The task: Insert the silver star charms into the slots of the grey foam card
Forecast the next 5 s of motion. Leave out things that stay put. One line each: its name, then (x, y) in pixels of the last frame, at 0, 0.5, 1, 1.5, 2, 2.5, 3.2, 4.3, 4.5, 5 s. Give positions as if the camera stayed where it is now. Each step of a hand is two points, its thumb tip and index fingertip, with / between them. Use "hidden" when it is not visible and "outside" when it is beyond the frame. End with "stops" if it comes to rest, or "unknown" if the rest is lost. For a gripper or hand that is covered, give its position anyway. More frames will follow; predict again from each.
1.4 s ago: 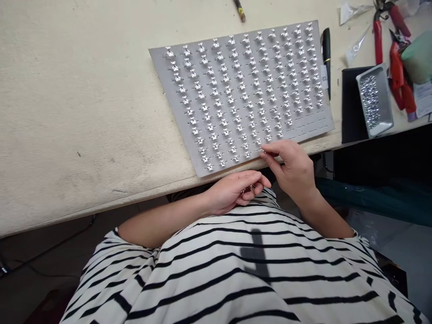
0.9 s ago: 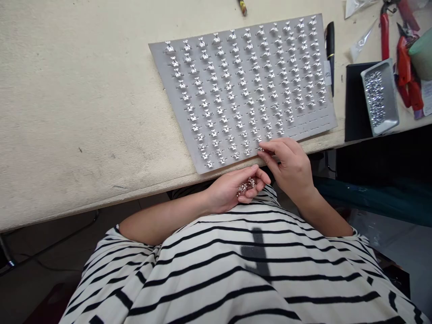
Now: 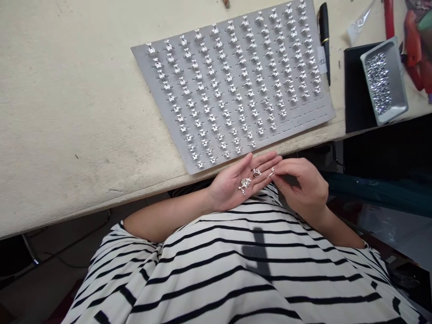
silver star charm: (272, 173) (269, 139) stops
silver star charm: hidden hidden hidden hidden hidden hidden (257, 174) (282, 132) (276, 137) (277, 135)
right hand: (273, 174)/(272, 174) (270, 144)/(266, 141) (275, 150)/(268, 142) (268, 146)/(263, 136) (269, 142)/(270, 137) (263, 142)/(270, 148) (258, 181)/(261, 174) (282, 139)/(278, 136) (279, 142)/(275, 139) (264, 180)/(258, 175)

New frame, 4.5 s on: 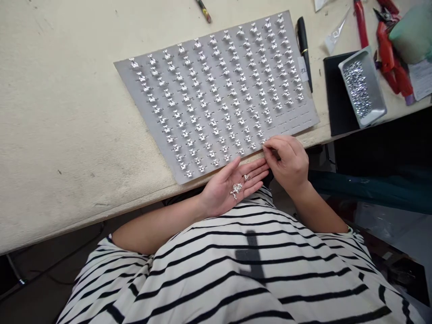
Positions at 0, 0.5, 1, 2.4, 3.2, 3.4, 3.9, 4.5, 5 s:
handful of silver star charms: (237, 189) (240, 191) (238, 190) (251, 190) (253, 187) (253, 186) (254, 184) (248, 184) (248, 184)
silver star charm: hidden (248, 179) (276, 126) (273, 128) stops
silver star charm: hidden hidden hidden (255, 186) (275, 177) (273, 175) (296, 129) (281, 117) (283, 114)
left hand: (239, 156)/(266, 161) (241, 157)/(269, 161) (240, 154)/(270, 161) (254, 151)/(285, 160) (279, 173)/(268, 180) (279, 173)/(267, 179) (271, 164)/(273, 172) (257, 156)/(283, 154) (253, 151)/(280, 145)
right hand: (267, 148)/(262, 145) (254, 186)/(247, 182) (279, 132)/(274, 131) (259, 185)/(260, 185) (274, 182)/(277, 177) (273, 180)/(273, 179) (294, 137)/(295, 136) (283, 120)/(278, 120) (275, 176)/(272, 170)

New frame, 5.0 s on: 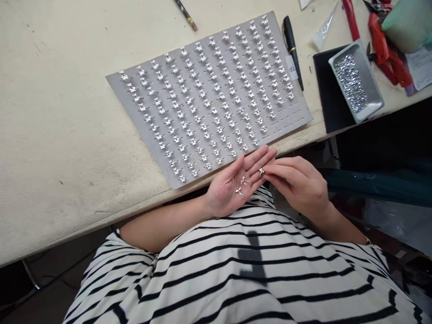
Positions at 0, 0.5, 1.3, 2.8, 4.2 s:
silver star charm: (261, 171) (270, 176) (276, 166) (291, 112) (286, 111)
left hand: (243, 153)/(271, 146) (273, 176)/(268, 182) (276, 173)/(274, 175) (270, 175)/(271, 176) (271, 173)/(272, 176)
right hand: (268, 177)/(262, 172) (274, 181)/(271, 180) (281, 168)/(277, 166) (296, 110)/(291, 106) (285, 116)/(291, 106)

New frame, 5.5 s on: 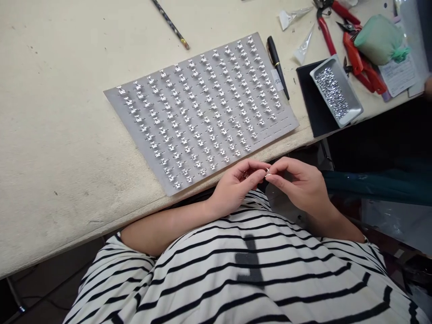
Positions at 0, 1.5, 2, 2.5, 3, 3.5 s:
silver star charm: (267, 171) (283, 112) stops
silver star charm: hidden (249, 179) (253, 180) (254, 178) (269, 132) (265, 131)
left hand: (268, 171)/(270, 169) (255, 159)/(266, 172) (238, 150)/(272, 153) (236, 151)/(273, 153) (245, 159)/(270, 167) (248, 161)/(272, 172)
right hand: (265, 177)/(268, 179) (285, 117)/(280, 117) (282, 159)/(279, 152) (260, 183)/(255, 181) (272, 131)/(267, 133) (265, 130)/(267, 131)

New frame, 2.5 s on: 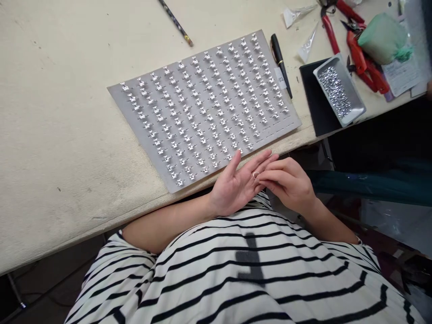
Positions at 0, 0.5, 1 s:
silver star charm: (256, 176) (271, 130) (267, 129)
left hand: (239, 149)/(276, 151) (247, 157)/(272, 165) (250, 159)/(274, 171)
right hand: (262, 181)/(257, 179) (275, 130)/(270, 131) (267, 128)/(269, 129)

